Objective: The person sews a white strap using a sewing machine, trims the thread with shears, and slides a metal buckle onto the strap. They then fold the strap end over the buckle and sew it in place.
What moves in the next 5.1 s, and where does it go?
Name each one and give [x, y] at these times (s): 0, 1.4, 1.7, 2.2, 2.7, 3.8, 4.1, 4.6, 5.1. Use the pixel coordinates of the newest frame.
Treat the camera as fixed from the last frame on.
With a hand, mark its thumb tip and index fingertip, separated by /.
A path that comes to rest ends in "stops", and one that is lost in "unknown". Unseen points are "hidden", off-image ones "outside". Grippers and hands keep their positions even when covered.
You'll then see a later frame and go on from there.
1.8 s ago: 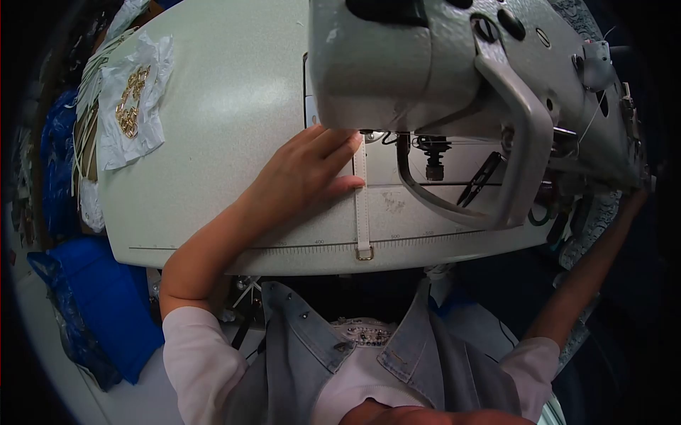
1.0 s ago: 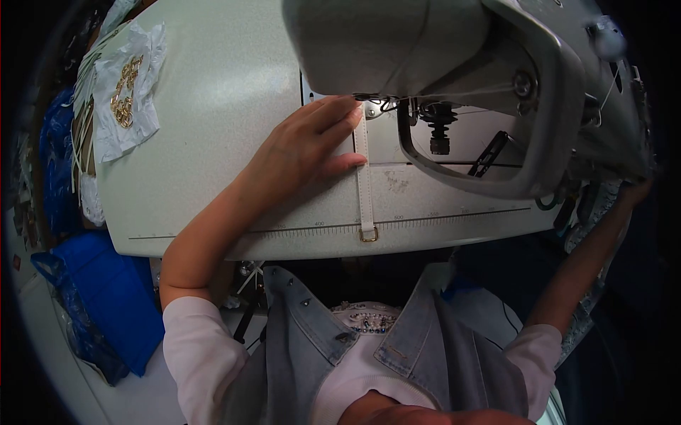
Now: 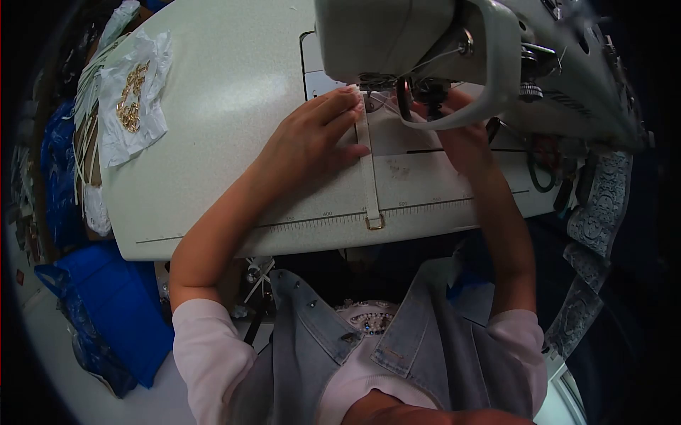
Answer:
white strap with gold buckles: [366, 159] [367, 160] [366, 157] [365, 150] [363, 141] [306, 138] [308, 142] [285, 138] [288, 139]
black thread snips: [492, 130] [492, 130] [492, 130] [492, 130] [492, 130] [452, 151] [360, 163] [315, 161] [309, 160]
left hand: [362, 151]/[358, 114] [363, 152]/[358, 121] [362, 143]/[356, 115] [360, 135]/[354, 109] [369, 121]/[353, 74] [338, 202]/[311, 140] [328, 189]/[297, 160] [284, 165]/[269, 152] [290, 169]/[278, 173]
right hand: [412, 128]/[391, 105] [400, 121]/[402, 113] [398, 126]/[404, 117] [403, 132]/[408, 114] unknown

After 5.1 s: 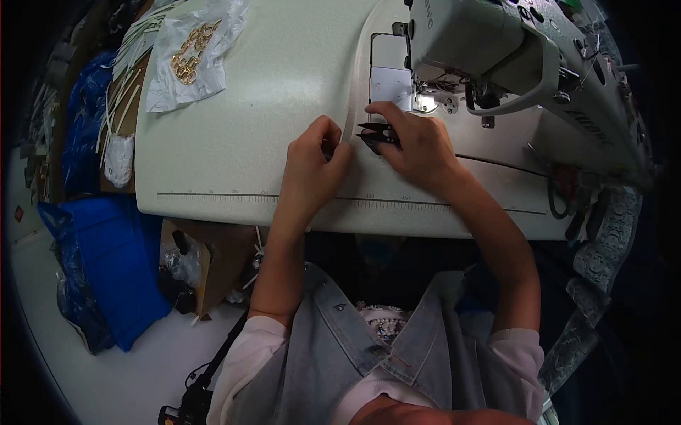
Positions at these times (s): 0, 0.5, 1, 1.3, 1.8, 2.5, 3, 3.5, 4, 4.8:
white strap with gold buckles: [350, 119] [362, 113] [366, 113] [368, 113] [367, 114] [363, 113] [364, 115] [367, 115] [358, 113] [349, 116]
black thread snips: [380, 133] [379, 154] [396, 149] [403, 142] [377, 155] [382, 140] [376, 138] [372, 139] [387, 150] [392, 143]
left hand: [346, 147]/[334, 148] [358, 149]/[356, 144] [360, 152]/[356, 150] [361, 157]/[357, 151] [360, 158]/[356, 151] [356, 150]/[352, 144] [356, 151]/[352, 146] [358, 153]/[354, 147] [354, 148]/[350, 144] [341, 152]/[335, 147]
right hand: [379, 143]/[376, 122] [387, 149]/[380, 134] [380, 146]/[378, 139] [382, 146]/[378, 136] [380, 151]/[379, 142] [386, 158]/[393, 139] [377, 150]/[387, 139] [373, 152]/[384, 143] [382, 153]/[384, 137] [396, 150]/[399, 136]

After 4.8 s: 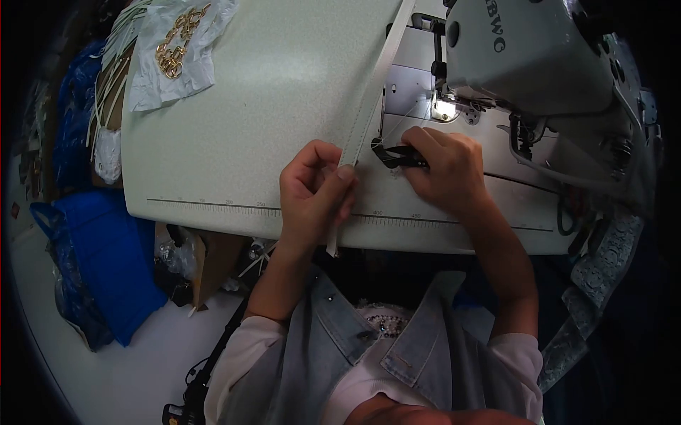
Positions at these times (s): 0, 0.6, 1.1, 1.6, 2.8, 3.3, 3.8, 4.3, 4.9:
white strap with gold buckles: [360, 125] [354, 115] [319, 107] [253, 318] [381, 327] [367, 312] [270, 371] [276, 397] [334, 396]
black thread snips: [406, 157] [407, 157] [405, 151] [483, 182] [513, 224] stops
left hand: [349, 169]/[342, 161] [347, 168]/[344, 152] [320, 165]/[321, 149] [279, 354]/[280, 347] [395, 350]/[410, 327] [389, 339]/[401, 320] [373, 385]/[377, 385] [371, 385]/[377, 390] [376, 381]/[380, 386]
right hand: [409, 162]/[414, 147] [391, 172]/[412, 156] [392, 158]/[416, 154] [475, 191]/[488, 180] [403, 350]/[406, 341] [405, 344]/[402, 338] [391, 359]/[393, 358] [410, 364]/[411, 376] [443, 347]/[464, 344]

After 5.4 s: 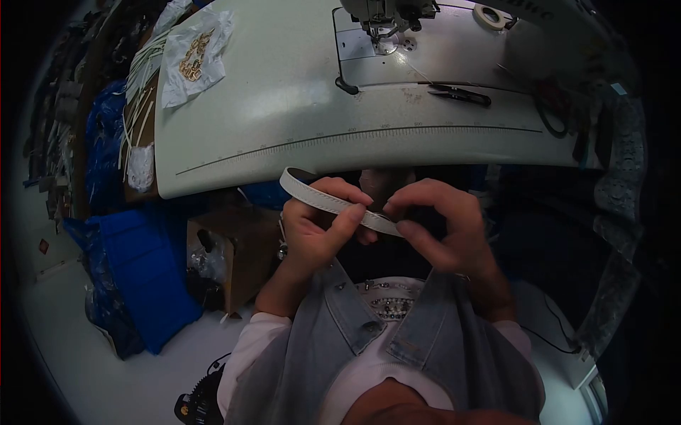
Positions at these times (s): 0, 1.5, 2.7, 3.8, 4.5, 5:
white strap with gold buckles: [314, 198] [337, 192] [332, 198] [315, 175] [345, 178] [322, 175]
left hand: [359, 210]/[365, 201] [388, 205]/[390, 199] [381, 207]/[380, 193] [254, 153]/[261, 143] [270, 167]/[255, 140] [154, 165]/[148, 155]
right hand: [400, 229]/[398, 207] [415, 225]/[417, 217] [432, 209]/[436, 193] [445, 225]/[444, 228] [491, 235]/[492, 239] [508, 228]/[505, 228]

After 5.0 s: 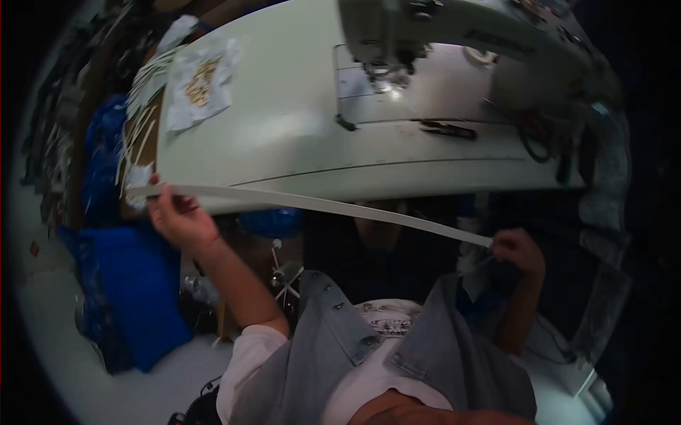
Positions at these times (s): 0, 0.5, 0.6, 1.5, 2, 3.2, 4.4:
white strap with gold buckles: [325, 206] [311, 268] [332, 302] [363, 228] [362, 237] [398, 256] [395, 251]
left hand: [165, 186]/[159, 177] [267, 238]/[266, 224] [275, 276]/[272, 266] [352, 187]/[373, 150] [342, 186]/[371, 147] [397, 242]/[391, 233] [387, 211]/[386, 241]
right hand: [494, 249]/[491, 250] [384, 236]/[349, 232] [411, 215]/[384, 207] [368, 266]/[365, 257] [371, 271]/[365, 272] [396, 259]/[395, 252] [398, 257]/[394, 250]

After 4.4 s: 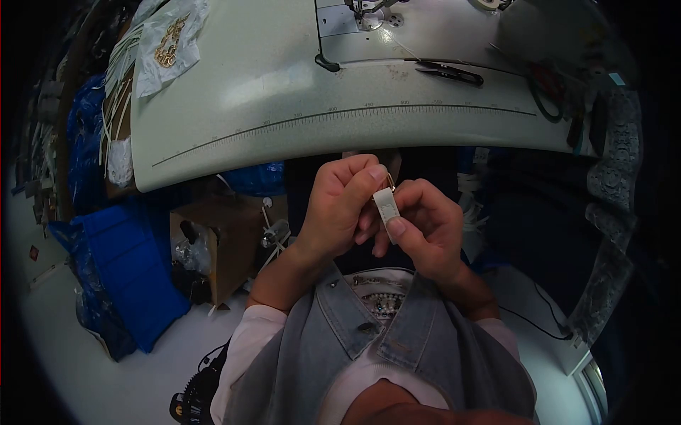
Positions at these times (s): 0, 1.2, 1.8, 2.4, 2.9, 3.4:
white strap with gold buckles: [387, 212] [390, 209] [387, 205] [385, 209] [388, 206] [396, 224]
left hand: [376, 162]/[375, 200] [378, 159]/[382, 194] [374, 155]/[380, 189] [374, 160]/[370, 197] [378, 194]/[376, 197] [379, 260]/[380, 268]
right hand: [391, 220]/[386, 211] [392, 216]/[392, 220] [393, 211]/[388, 215] [391, 219]/[386, 222] [385, 217]/[389, 208] [385, 214]/[401, 203]

